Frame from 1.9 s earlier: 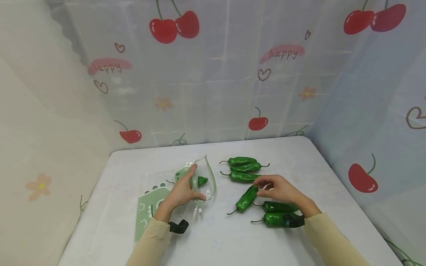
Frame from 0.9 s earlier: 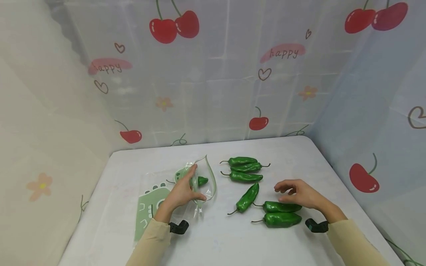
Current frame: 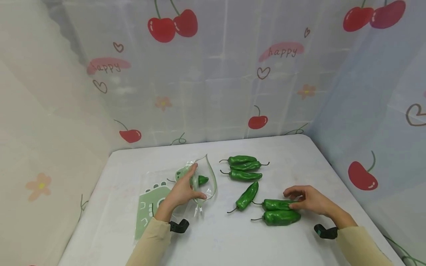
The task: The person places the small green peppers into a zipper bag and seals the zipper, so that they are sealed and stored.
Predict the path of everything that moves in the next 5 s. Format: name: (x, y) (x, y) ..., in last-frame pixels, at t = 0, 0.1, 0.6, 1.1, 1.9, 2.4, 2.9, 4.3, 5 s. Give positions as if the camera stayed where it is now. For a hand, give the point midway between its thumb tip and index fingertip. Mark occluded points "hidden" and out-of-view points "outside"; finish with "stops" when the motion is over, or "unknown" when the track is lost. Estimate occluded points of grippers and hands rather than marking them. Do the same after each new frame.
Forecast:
green pepper: (280, 205) (279, 204) (280, 202) (281, 202) (282, 199) (279, 192) (273, 190) (258, 184) (254, 182)
right hand: (287, 201) (287, 201) (286, 203) (288, 204) (288, 199) (285, 193) (278, 190) (264, 183) (261, 180)

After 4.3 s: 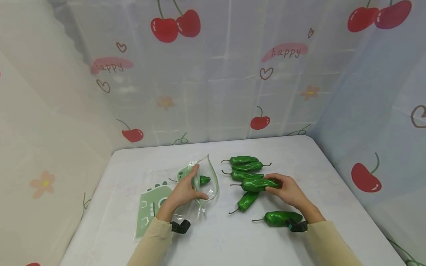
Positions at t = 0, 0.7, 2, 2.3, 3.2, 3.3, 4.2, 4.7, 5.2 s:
green pepper: (260, 185) (256, 182) (240, 174) (237, 173) (230, 172) (230, 172) (226, 171) (224, 171) (221, 171)
right hand: (266, 184) (263, 181) (247, 173) (244, 172) (237, 169) (236, 169) (231, 168) (230, 169) (227, 169)

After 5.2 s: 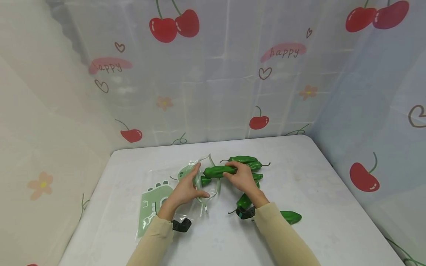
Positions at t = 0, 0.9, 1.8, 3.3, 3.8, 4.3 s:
green pepper: (220, 171) (215, 172) (211, 171) (204, 172) (201, 172) (198, 173)
right hand: (226, 169) (223, 168) (221, 168) (216, 171) (214, 170) (211, 172)

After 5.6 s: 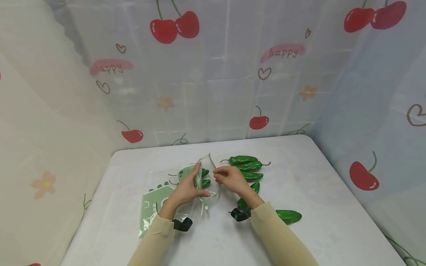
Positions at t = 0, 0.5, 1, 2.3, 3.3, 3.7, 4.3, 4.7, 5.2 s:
right hand: (215, 174) (217, 175) (224, 177) (241, 186) (259, 190) (265, 194) (273, 199) (275, 204) (277, 209)

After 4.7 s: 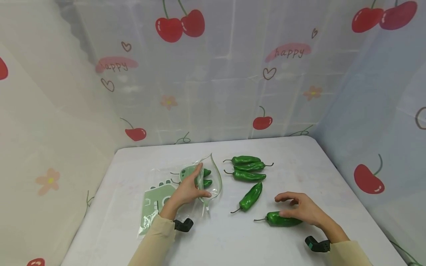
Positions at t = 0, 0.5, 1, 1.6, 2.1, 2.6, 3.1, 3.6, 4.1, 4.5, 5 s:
green pepper: (284, 219) (284, 218) (281, 212) (281, 209) (282, 208) (284, 205) (283, 197) (275, 190) (269, 186) (263, 182) (258, 180)
right hand: (278, 206) (280, 210) (279, 211) (277, 210) (277, 209) (279, 205) (279, 197) (271, 191) (265, 187) (260, 185) (253, 184)

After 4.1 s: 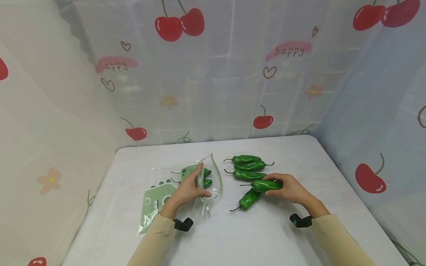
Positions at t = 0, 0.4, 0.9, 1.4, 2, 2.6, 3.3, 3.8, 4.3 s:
green pepper: (268, 186) (263, 183) (257, 182) (251, 179) (246, 178) (239, 179) (231, 181) (227, 183) (222, 182)
right hand: (266, 187) (260, 184) (254, 183) (249, 180) (244, 178) (238, 179) (235, 181) (231, 182) (227, 182)

